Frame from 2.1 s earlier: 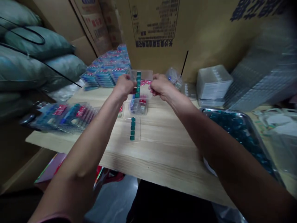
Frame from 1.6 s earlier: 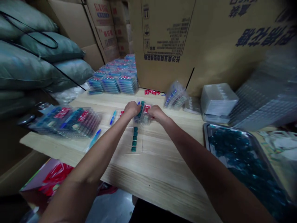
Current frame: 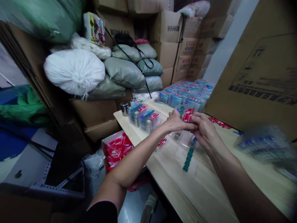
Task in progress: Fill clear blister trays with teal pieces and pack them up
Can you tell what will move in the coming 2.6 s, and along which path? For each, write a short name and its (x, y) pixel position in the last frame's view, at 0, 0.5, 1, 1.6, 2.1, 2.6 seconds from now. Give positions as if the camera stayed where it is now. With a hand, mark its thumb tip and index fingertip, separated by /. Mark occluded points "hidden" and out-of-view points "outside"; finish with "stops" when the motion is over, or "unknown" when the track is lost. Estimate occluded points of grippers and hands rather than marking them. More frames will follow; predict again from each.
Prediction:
clear blister tray filled with teal pieces: (183, 116) (157, 100) (155, 109) (165, 109) hidden hidden
blister pack with blue pen and red card: (187, 117) (158, 102) (155, 111) (165, 110) hidden hidden
left hand: (196, 127)/(181, 114) (162, 111)/(154, 99) (158, 115)/(152, 107) (212, 144)/(214, 136) (278, 139)/(268, 133) outside/(292, 167)
right hand: (188, 117)/(189, 110) (182, 116)/(181, 111) (238, 142)/(233, 135) outside outside outside

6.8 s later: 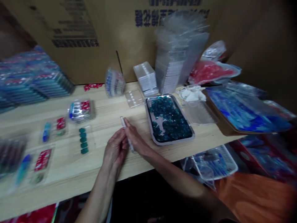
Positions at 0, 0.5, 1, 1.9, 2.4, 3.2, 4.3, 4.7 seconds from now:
clear blister tray: (127, 134) (126, 138) (105, 128) (113, 140) (111, 144) (112, 146) stops
left hand: (128, 133)/(125, 130) (125, 132)/(125, 133) (94, 131)/(93, 131) (110, 136)/(113, 132) (108, 138)/(111, 135) (111, 137)/(113, 136) (108, 141)/(110, 140) (105, 140)/(110, 139)

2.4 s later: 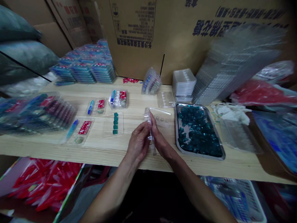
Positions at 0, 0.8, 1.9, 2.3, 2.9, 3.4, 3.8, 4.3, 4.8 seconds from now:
clear blister tray: (150, 131) (149, 133) (149, 135) (149, 135) (145, 136) (148, 134) (147, 135) (149, 135) (152, 136)
left hand: (151, 125)/(150, 123) (153, 125)/(152, 125) (150, 127)/(149, 127) (148, 126)/(149, 126) (146, 125)/(145, 126) (145, 124)/(146, 123) (147, 126)/(145, 125) stops
right hand: (153, 124)/(147, 110) (155, 124)/(146, 114) (153, 125)/(138, 120) (150, 127)/(141, 118) (146, 128)/(138, 119) (146, 127)/(142, 115) (147, 128)/(141, 117) (147, 128)/(141, 118) (152, 127)/(145, 116)

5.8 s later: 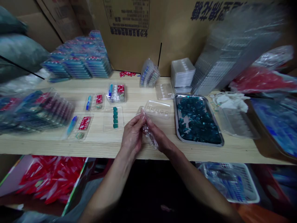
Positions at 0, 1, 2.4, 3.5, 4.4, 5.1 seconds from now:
clear blister tray: (148, 128) (149, 132) (147, 130) (148, 127) (153, 120) (153, 120)
left hand: (147, 116)/(145, 115) (146, 119)/(144, 118) (134, 118)/(134, 115) (158, 136)/(159, 128) (188, 113)/(190, 113) (180, 101)/(181, 98)
right hand: (148, 119)/(140, 111) (148, 122)/(142, 113) (151, 114)/(147, 107) (177, 106)/(170, 98) (198, 117)/(196, 112) (195, 117)/(191, 113)

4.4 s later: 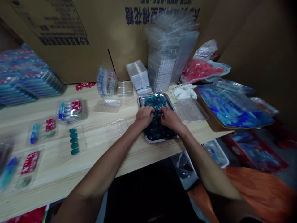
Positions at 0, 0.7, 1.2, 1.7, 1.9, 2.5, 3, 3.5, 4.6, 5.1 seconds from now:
small teal piece: hidden (130, 109) (94, 132) (109, 125) (109, 123) (95, 128) stops
small teal piece: hidden hidden hidden (133, 128) (128, 130) (122, 125) (112, 124) (114, 122) (117, 125) (118, 126)
small teal piece: hidden hidden hidden hidden hidden hidden (152, 117) (159, 113) (121, 135) (120, 133)
left hand: (152, 114)/(154, 113) (137, 107)/(138, 104) (108, 125)/(108, 122) (118, 122)/(122, 120) (116, 120)/(120, 118) (123, 125)/(123, 121) (113, 126)/(113, 122) (112, 122)/(116, 119) (116, 124)/(118, 122) (118, 126)/(119, 123)
right hand: (161, 116)/(159, 112) (158, 117)/(156, 114) (159, 116)/(155, 112) (135, 130)/(132, 126) (131, 130)/(128, 127) (126, 129)/(121, 121) (152, 119)/(152, 117) (159, 116)/(157, 115) (122, 137)/(118, 134) (119, 132)/(116, 129)

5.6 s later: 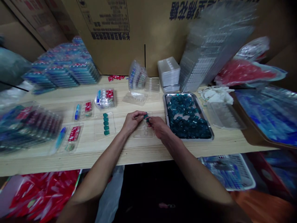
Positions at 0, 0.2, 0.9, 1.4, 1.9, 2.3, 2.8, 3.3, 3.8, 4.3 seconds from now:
small teal piece: (148, 120) (150, 120) (148, 116) (149, 114) (150, 115) (149, 116) (149, 119) (146, 122) (141, 122) (143, 123)
left hand: (144, 117)/(146, 114) (144, 116)/(147, 114) (144, 117)/(148, 114) (151, 114)/(151, 111) (152, 116)/(150, 112) (151, 115)/(150, 110) (149, 117)/(149, 115) (146, 122)/(146, 119) (140, 120)/(144, 120) (142, 124)/(145, 123)
right hand: (148, 120)/(146, 120) (150, 120)/(148, 118) (151, 119)/(149, 114) (153, 119)/(151, 113) (153, 119)/(152, 116) (152, 119)/(151, 117) (151, 120)/(151, 121) (152, 123)/(149, 125) (150, 141)/(143, 135) (150, 141)/(142, 134)

